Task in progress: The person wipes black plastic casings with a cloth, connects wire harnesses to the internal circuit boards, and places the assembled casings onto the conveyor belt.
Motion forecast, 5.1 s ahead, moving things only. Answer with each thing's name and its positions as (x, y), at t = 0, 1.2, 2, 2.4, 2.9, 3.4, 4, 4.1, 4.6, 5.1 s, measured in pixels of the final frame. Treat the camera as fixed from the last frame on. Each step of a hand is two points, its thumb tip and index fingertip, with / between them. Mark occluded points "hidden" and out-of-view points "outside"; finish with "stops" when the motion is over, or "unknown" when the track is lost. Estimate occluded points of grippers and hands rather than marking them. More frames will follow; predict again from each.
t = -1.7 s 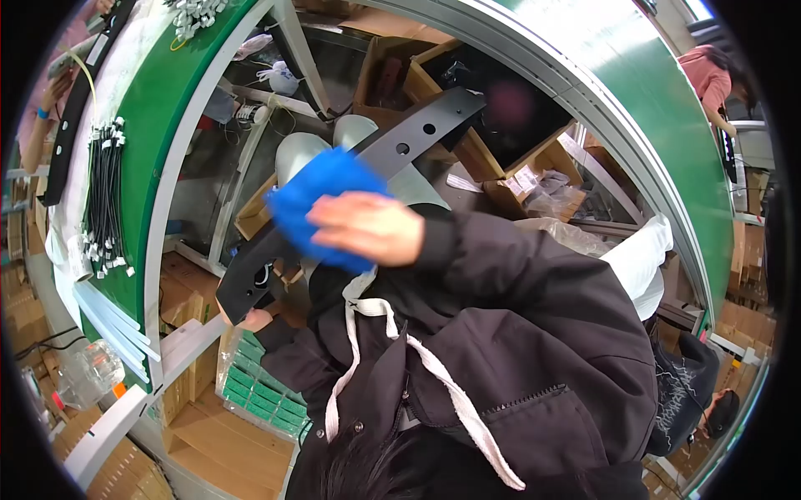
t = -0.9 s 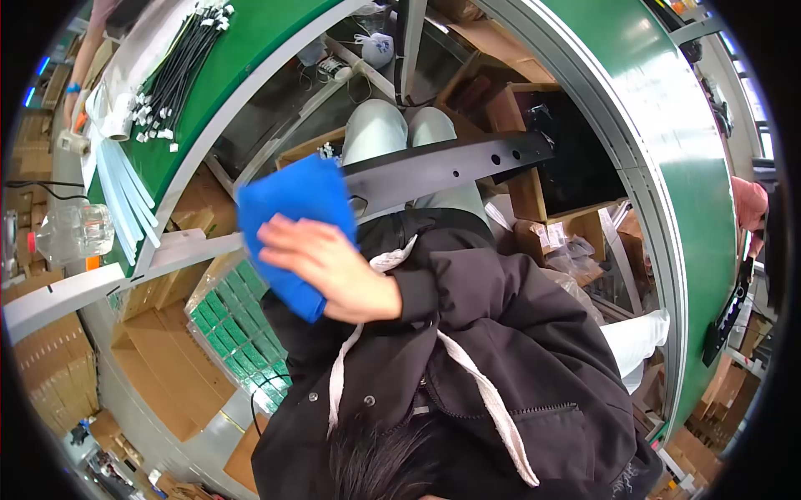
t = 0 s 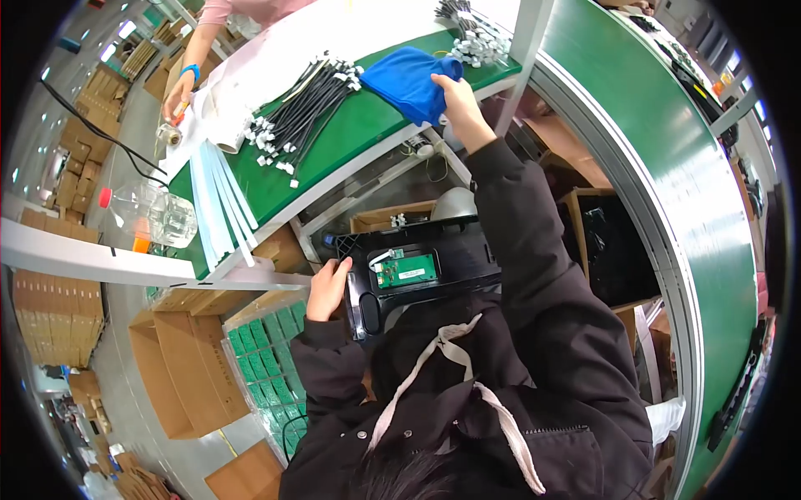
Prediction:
blue cloth: (408, 82) (425, 129) stops
black plastic casing: (432, 265) (465, 271) (465, 271) (465, 271) (472, 266) stops
black wire harness with white connectors: hidden hidden (389, 183) (363, 279) (328, 292) (337, 290) stops
short thin black wire: hidden (498, 201) (478, 197) hidden hidden hidden hidden hidden hidden hidden
left hand: (348, 258)/(340, 268) (303, 105)/(302, 106) (342, 197)/(363, 180) (346, 279)/(350, 273) (363, 284)/(344, 263) (362, 284)/(342, 262) (362, 281)/(343, 260) (361, 281)/(342, 262) stops
right hand: (433, 73)/(432, 79) (524, 194)/(513, 189) (479, 220)/(488, 193) (402, 286)/(400, 277) (381, 293)/(377, 285) stops

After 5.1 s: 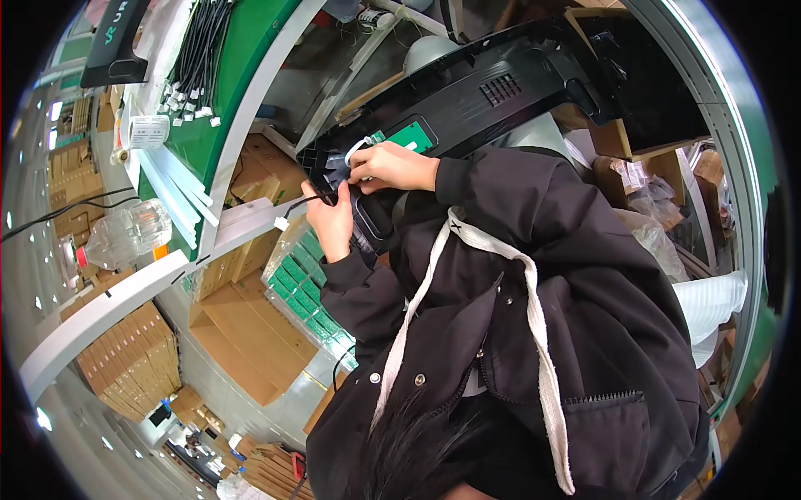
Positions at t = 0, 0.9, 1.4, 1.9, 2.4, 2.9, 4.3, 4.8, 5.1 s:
right hand: (367, 192)/(357, 181) (370, 193)/(358, 184) (372, 194)/(362, 184) (371, 189)/(364, 180) (376, 192)/(374, 182) stops

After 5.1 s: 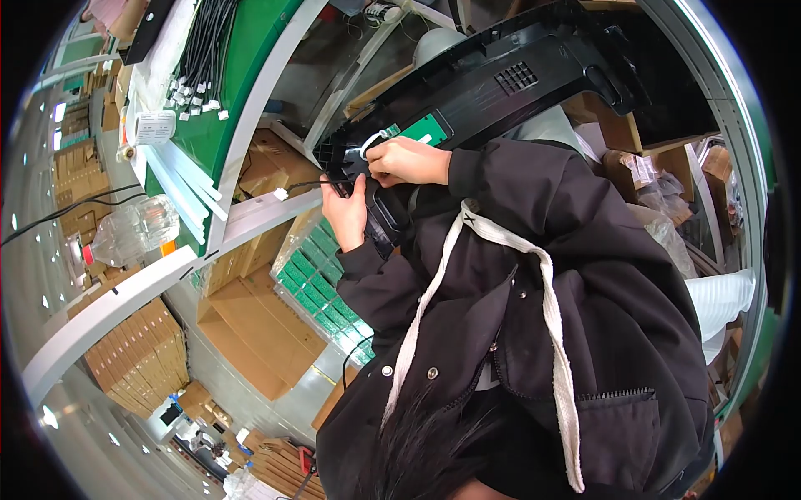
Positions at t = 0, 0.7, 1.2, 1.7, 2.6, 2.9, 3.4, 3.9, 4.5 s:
left hand: (360, 174)/(333, 169) (362, 176)/(337, 172) (361, 176)/(338, 172) (360, 177)/(342, 174) (366, 178)/(336, 171) (367, 178)/(338, 172) (368, 178)/(341, 169) (372, 187)/(345, 173) (368, 186)/(340, 171)

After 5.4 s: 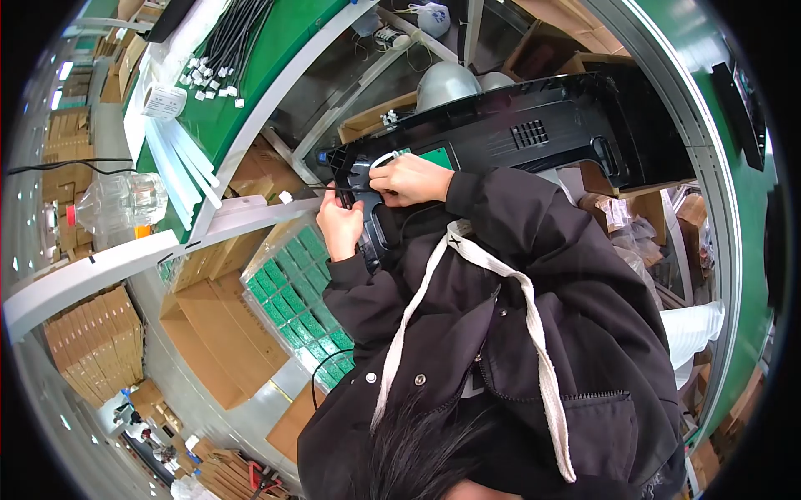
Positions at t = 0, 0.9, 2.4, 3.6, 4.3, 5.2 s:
blue cloth: hidden hidden outside hidden hidden (670, 94)
left hand: (360, 201)/(341, 180) (359, 200)/(339, 176) (381, 10)/outside (462, 166)/(468, 128) (423, 179)/(423, 146) (246, 215)/(158, 213)

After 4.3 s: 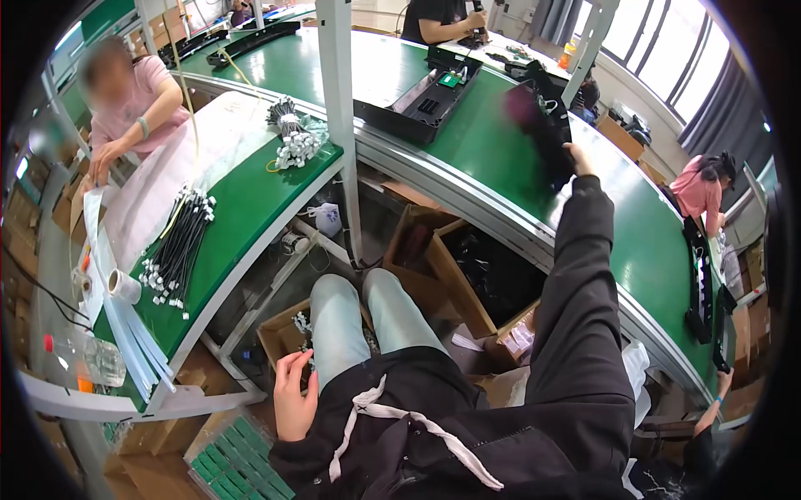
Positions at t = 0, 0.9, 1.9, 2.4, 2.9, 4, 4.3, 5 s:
blue cloth: hidden (461, 264) (274, 389) (452, 291) (292, 392) (260, 186) stops
black plastic casing: (541, 119) (317, 321) (359, 344) (340, 354) (363, 345) (309, 353) stops
left hand: (315, 376)/(310, 354) (210, 398)/(153, 386) (253, 396)/(245, 385) (254, 389)/(246, 375) (276, 408)/(263, 397) (200, 349)/(193, 346) (185, 243)/(180, 247) (163, 228)/(163, 222)
right hand: (564, 143)/(560, 147) (471, 287)/(467, 271) (281, 432)/(259, 413) (445, 312)/(438, 293) (299, 428)/(277, 418) (261, 167)/(281, 157) (268, 174)/(287, 170) (295, 213)/(289, 208)

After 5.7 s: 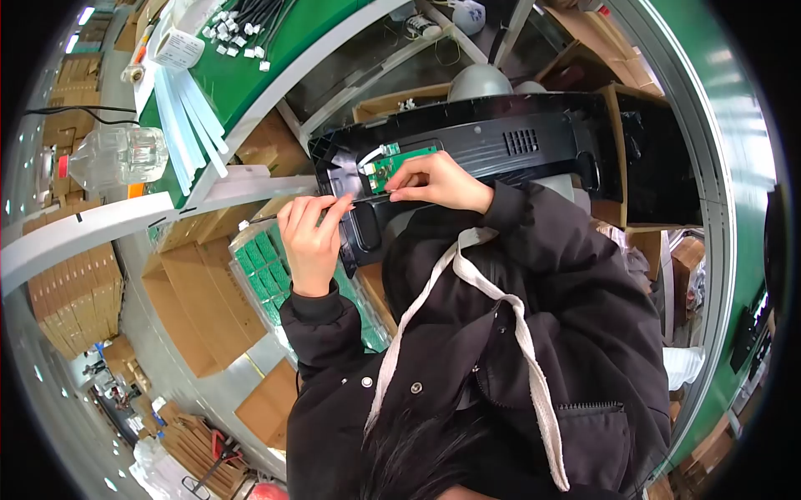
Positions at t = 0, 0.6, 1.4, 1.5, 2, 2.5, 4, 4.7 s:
black wire harness with white connectors: (344, 203) (309, 175) (321, 181) (319, 181) (317, 174) stops
left hand: (343, 206)/(345, 194) (331, 175)/(308, 148) (335, 174)/(308, 143) (335, 175)/(307, 144) (344, 183)/(310, 148) (341, 181)/(307, 151) (352, 192)/(312, 153) (351, 189)/(318, 149)
right hand: (395, 195)/(393, 186) (371, 194)/(372, 186) (368, 195)/(371, 186) (368, 195)/(371, 186) (376, 200)/(375, 189) stops

